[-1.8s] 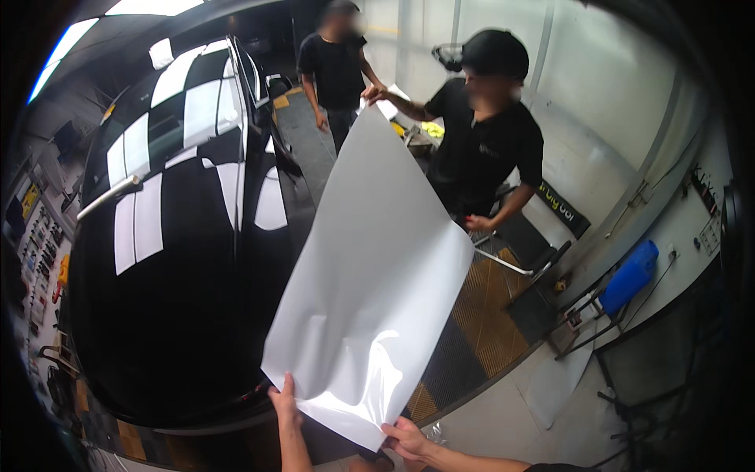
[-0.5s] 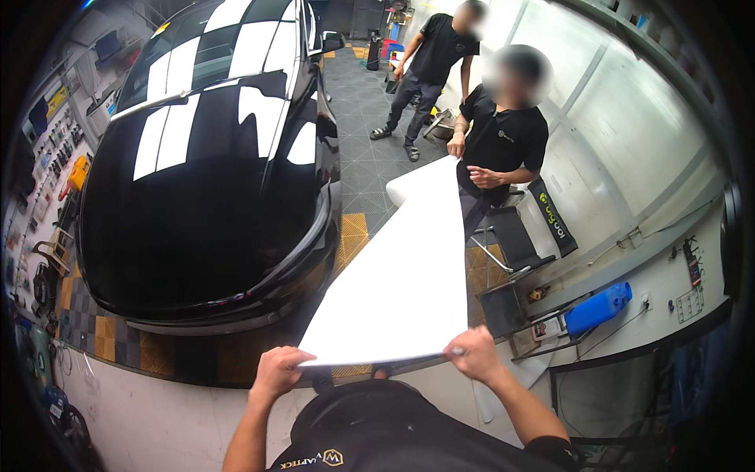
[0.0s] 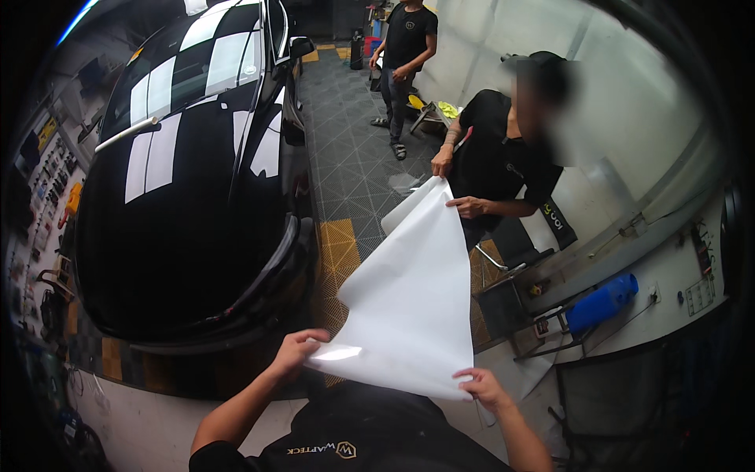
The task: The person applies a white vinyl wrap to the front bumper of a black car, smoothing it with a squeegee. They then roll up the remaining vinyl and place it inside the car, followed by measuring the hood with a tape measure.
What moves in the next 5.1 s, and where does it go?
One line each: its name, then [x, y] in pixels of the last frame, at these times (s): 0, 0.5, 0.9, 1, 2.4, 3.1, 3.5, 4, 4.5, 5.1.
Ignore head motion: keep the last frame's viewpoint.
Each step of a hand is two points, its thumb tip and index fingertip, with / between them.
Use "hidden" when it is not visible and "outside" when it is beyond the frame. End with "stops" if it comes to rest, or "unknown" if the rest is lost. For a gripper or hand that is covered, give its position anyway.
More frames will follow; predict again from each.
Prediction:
large white vinyl sheet: [410, 301] [441, 285] [436, 280] [436, 280] [405, 277] [384, 320] [405, 338] [433, 368] [417, 384] [374, 391]
left hand: [317, 347]/[324, 329] [348, 344]/[349, 342] [354, 356]/[350, 333] [365, 360]/[366, 327] [346, 384]/[362, 360] [321, 403]/[349, 390] [352, 412]/[376, 396] [379, 419]/[388, 390] [381, 427]/[389, 397] [361, 417]/[369, 393]
right hand: [460, 384]/[454, 375] [474, 360]/[474, 356] [407, 366]/[403, 365] [403, 361]/[401, 365] [386, 391]/[386, 383] [392, 411]/[384, 393] [427, 409]/[419, 391] [451, 412]/[433, 403] [458, 418]/[430, 410] [427, 402]/[415, 384]

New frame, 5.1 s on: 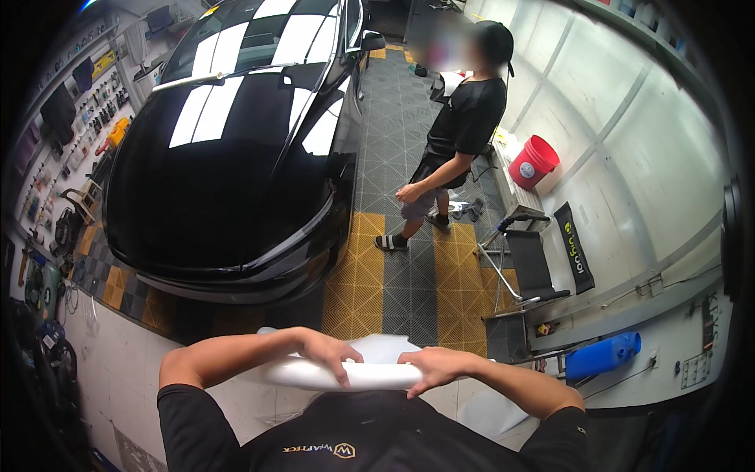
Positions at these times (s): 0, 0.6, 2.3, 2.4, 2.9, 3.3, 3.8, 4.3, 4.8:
large white vinyl sheet: [368, 372] [364, 368] [369, 369] [369, 368] [373, 366] [369, 365] [365, 366] [356, 363] [329, 292]
left hand: [349, 391]/[362, 373] [323, 381]/[343, 361] [346, 389]/[358, 371] [350, 388]/[361, 373] [336, 382]/[359, 355] [341, 384]/[356, 365] [342, 378]/[355, 359] [343, 377]/[355, 363] [373, 327]/[373, 306]
right hand: [415, 396]/[408, 377] [398, 385]/[389, 378] [409, 379]/[392, 356] [409, 378]/[392, 354] [411, 382]/[393, 367] [409, 381]/[393, 364] [410, 384]/[394, 368] [406, 382]/[401, 362] [416, 338]/[415, 321]

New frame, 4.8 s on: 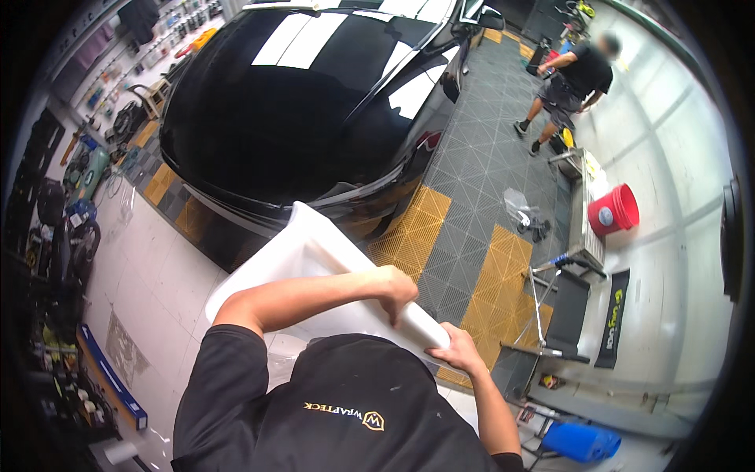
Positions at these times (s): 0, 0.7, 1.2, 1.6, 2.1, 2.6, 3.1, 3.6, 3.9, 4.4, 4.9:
large white vinyl sheet: [360, 269] [531, 253] [541, 208] [542, 175] [522, 136] [522, 117] [542, 74] [540, 57] [537, 47] [524, 35] [514, 43]
left hand: [389, 325]/[399, 302] [472, 193]/[464, 206] [524, 157]/[505, 159] [556, 201]/[570, 188] [563, 181]/[553, 190] [552, 147]/[554, 147] [512, 41]/[505, 43] [520, 29]/[521, 34] [521, 19]/[516, 19] [507, 7]/[508, 11] [506, 9]/[494, 11]
right hand: [427, 351]/[435, 333] [588, 295]/[591, 283] [596, 274]/[598, 266] [595, 251]/[587, 252] [577, 219]/[572, 206] [578, 183]/[570, 180] [582, 136]/[578, 136] [572, 109]/[574, 106] [568, 98]/[569, 94] [556, 78]/[557, 75] [552, 64]/[547, 67]

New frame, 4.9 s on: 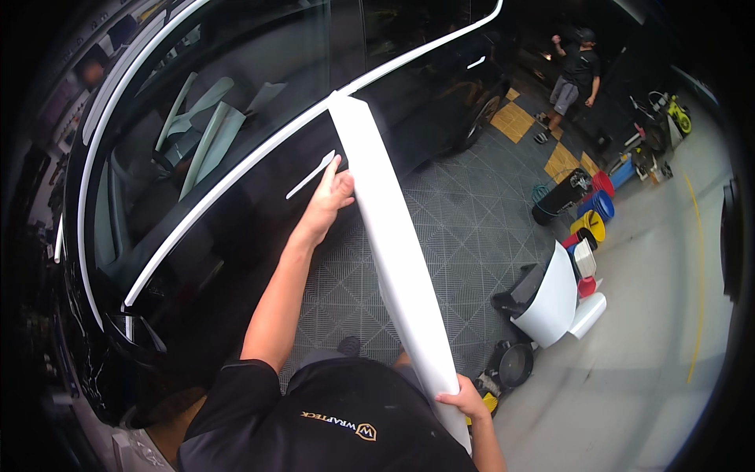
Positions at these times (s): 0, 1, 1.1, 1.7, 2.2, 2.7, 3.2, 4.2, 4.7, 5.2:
large white vinyl sheet: [399, 265] [427, 264] [428, 262] [459, 236] [490, 237] [493, 237] [445, 250] [420, 232] [480, 193] [484, 203]
black car driver's door: [242, 212] [242, 212] [242, 212] [242, 212] [242, 212] [242, 212] [242, 212] [242, 212] [252, 230] [245, 221]
left hand: [347, 174]/[342, 160] [457, 285]/[467, 275] [455, 278]/[464, 275] [444, 285]/[442, 271] [478, 288]/[468, 269] [479, 293]/[463, 275] [453, 258]/[439, 265] [329, 175]/[319, 184] [311, 179]/[290, 192] [313, 173]/[278, 199]
right hand: [437, 399]/[438, 381] [509, 281]/[488, 267] [497, 280]/[481, 267] [490, 251]/[476, 258] [509, 249]/[496, 260] [499, 251]/[488, 260] [445, 244]/[452, 255] [464, 216]/[454, 215] [522, 191]/[524, 194] [541, 201]/[539, 202]

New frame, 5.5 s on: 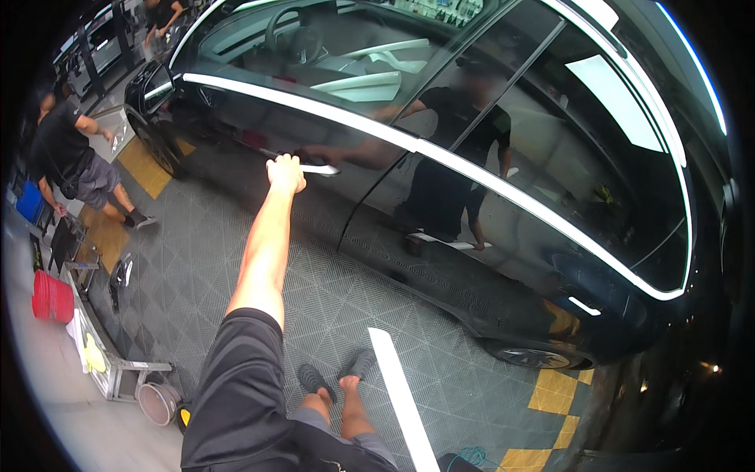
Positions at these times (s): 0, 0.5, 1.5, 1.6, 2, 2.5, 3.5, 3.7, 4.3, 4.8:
large white vinyl sheet: [405, 407] [390, 378] [277, 103] [278, 96] [277, 98] [280, 97] [291, 116] stops
black car driver's door: [283, 142] [226, 184] [149, 177] [149, 177] [149, 177] [149, 177] [134, 218] [146, 211] [236, 162] [227, 170]
left hand: [302, 174]/[292, 163] [215, 246]/[217, 229] [128, 342]/[133, 340] [136, 333]/[141, 332] [158, 357]/[163, 357] [165, 368]/[170, 368] [116, 386]/[114, 370] [136, 380]/[137, 365] [313, 249]/[283, 208] [266, 288]/[246, 244]
right hand: [428, 469]/[430, 467] [404, 427]/[414, 427] [274, 137]/[284, 145] [284, 129]/[299, 130] [293, 123]/[307, 116] [292, 114]/[305, 102] [266, 302]/[266, 291] [310, 327]/[313, 316] [297, 207]/[285, 202] [272, 237]/[279, 223]

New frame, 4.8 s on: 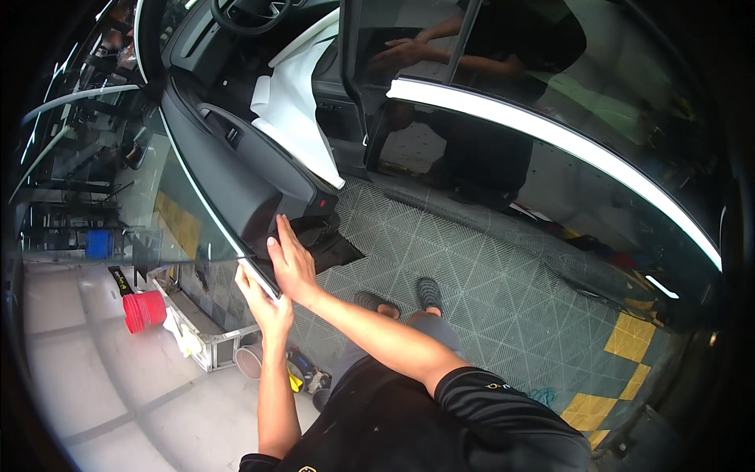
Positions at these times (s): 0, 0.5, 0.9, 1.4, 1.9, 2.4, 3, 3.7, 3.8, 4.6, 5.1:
large white vinyl sheet: [293, 112] [293, 112] [300, 127] [298, 127] [288, 117] [282, 112] [259, 100] [195, 92] [197, 92] [176, 74] [164, 93]
black car driver's door: [224, 177] [227, 193] [209, 238] [216, 229] [207, 232] [190, 199] stops
left hand: [279, 288]/[248, 256] [274, 313]/[258, 292] [279, 325]/[262, 317] [256, 338]/[249, 336] [254, 362]/[259, 363] [280, 171]/[300, 177] [283, 147]/[287, 153] [223, 117]/[220, 124] [215, 117]/[204, 117] [220, 153]/[255, 158] [232, 162]/[270, 160]
right hand: [271, 240]/[282, 215] [350, 211]/[347, 214] [345, 182]/[347, 189] [335, 170]/[333, 170] [328, 155]/[327, 153] [338, 159]/[338, 154] [299, 162]/[307, 146] [262, 131]/[273, 137] [263, 130]/[274, 137] [249, 164]/[272, 179] [266, 173]/[289, 187]

